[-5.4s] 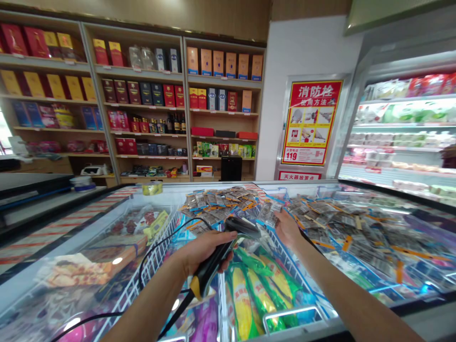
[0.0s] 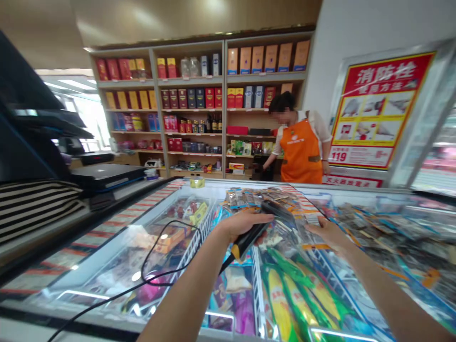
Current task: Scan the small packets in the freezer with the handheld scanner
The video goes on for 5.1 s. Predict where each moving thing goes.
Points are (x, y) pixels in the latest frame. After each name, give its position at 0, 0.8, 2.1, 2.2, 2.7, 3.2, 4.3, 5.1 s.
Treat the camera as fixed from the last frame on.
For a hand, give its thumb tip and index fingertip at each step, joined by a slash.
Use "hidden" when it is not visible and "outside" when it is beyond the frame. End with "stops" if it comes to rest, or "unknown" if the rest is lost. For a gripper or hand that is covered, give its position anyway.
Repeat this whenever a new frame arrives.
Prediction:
black and yellow handheld barcode scanner: (255, 230) (274, 254) (275, 252) (275, 253) (274, 252) (269, 248) (268, 245) (267, 244)
small orange-edged snack packet: (309, 225) (327, 220) (318, 220) stops
left hand: (276, 217)/(269, 231) (294, 240)/(286, 254) (289, 233)/(290, 250) (290, 234)/(289, 250) (290, 232)/(288, 250) (289, 230)/(281, 246) (291, 233)/(279, 245) (288, 232)/(278, 245)
right hand: (306, 225)/(306, 220) (332, 215)/(332, 212) (322, 216)/(322, 210) stops

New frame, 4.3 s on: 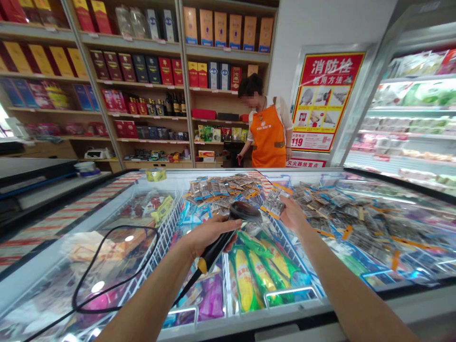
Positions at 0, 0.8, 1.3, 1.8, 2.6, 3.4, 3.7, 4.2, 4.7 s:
black and yellow handheld barcode scanner: (224, 237) (224, 236) (220, 229) (193, 222) (181, 227) (202, 233) (215, 239) (223, 244) (224, 247)
small blue-edged snack packet: hidden hidden hidden hidden (234, 214) (255, 222) (275, 209) stops
left hand: (246, 221)/(236, 233) (243, 220)/(235, 233) (238, 216)/(230, 227) (216, 205)/(204, 218) (203, 208)/(195, 223) (220, 217)/(213, 231) (234, 223)/(227, 235) (238, 226)/(235, 243) (240, 228)/(237, 246)

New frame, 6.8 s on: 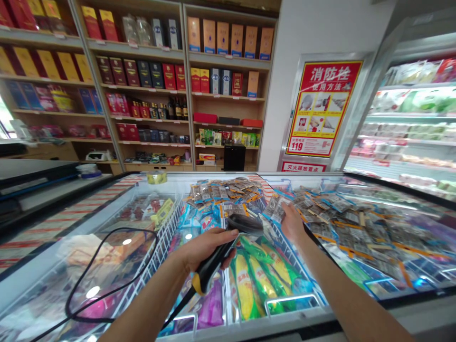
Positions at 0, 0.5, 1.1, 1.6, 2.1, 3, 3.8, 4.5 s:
black and yellow handheld barcode scanner: (222, 249) (223, 248) (222, 246) (220, 243) (223, 244) (283, 213) (276, 240) (259, 217)
small blue-edged snack packet: (276, 208) (279, 206) (278, 206) (282, 208) (364, 219) hidden hidden hidden
small orange-edged snack packet: hidden hidden hidden hidden hidden (217, 206) (211, 205) (244, 228)
left hand: (239, 230)/(236, 250) (238, 229)/(236, 248) (237, 227)/(234, 243) (236, 225)/(233, 242) (239, 227)/(233, 240) (230, 210)/(223, 205) (206, 197)/(204, 197) (254, 209)/(255, 216)
right hand: (281, 203)/(282, 200) (284, 201)/(285, 199) (283, 202)/(285, 201) (287, 202)/(288, 201) (365, 216)/(367, 212) (283, 197)/(275, 198) (262, 228)/(265, 236) (251, 197)/(249, 204)

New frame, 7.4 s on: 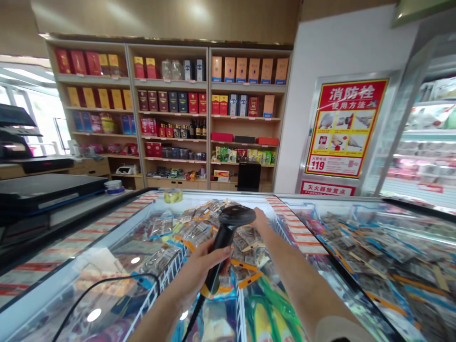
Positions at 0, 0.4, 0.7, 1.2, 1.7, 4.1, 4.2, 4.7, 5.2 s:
black and yellow handheld barcode scanner: (222, 244) (236, 253) (290, 277) (281, 290) (268, 280) (297, 290) (306, 303) (304, 304) (301, 307)
small orange-edged snack packet: hidden hidden (343, 240) (330, 286) (314, 283) (363, 248) (358, 247) (350, 252) (349, 250)
left hand: (233, 248)/(230, 257) (242, 244)/(244, 262) (309, 276)/(301, 283) (308, 295)/(294, 300) (291, 271)/(279, 281) (308, 276)/(304, 295) (317, 279)/(315, 306) (319, 276)/(320, 311) (315, 272)/(320, 308)

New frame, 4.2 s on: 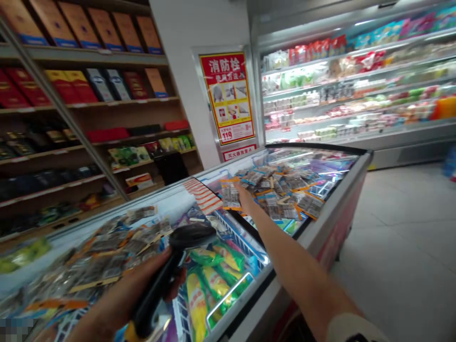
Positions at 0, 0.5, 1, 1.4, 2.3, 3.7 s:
black and yellow handheld barcode scanner: (167, 271) (155, 277) (152, 282) (151, 284) (112, 282) (119, 305)
left hand: (172, 246)/(184, 264) (163, 246)/(172, 270) (160, 245)/(170, 269) (161, 246)/(170, 269) (123, 249)/(128, 268) (128, 270)/(144, 293)
right hand: (232, 183)/(225, 188) (233, 186)/(222, 192) (232, 186)/(221, 191) (238, 182)/(227, 185) (266, 173)/(268, 168) (225, 198)/(226, 193)

